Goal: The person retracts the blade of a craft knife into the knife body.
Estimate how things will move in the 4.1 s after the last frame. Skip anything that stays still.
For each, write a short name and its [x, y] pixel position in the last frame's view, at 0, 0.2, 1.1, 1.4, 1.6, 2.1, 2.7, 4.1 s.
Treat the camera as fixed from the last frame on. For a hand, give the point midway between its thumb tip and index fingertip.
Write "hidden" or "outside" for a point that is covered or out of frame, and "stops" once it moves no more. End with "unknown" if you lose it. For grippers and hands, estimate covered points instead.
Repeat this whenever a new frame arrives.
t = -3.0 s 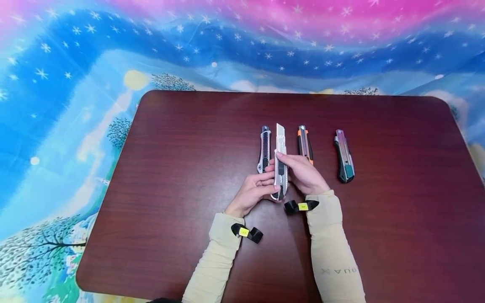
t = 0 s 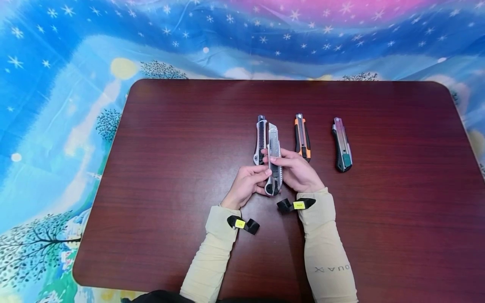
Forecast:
left hand: [276, 170] [276, 170] [273, 167] [272, 167] [272, 167] [270, 166] [270, 165] [269, 162]

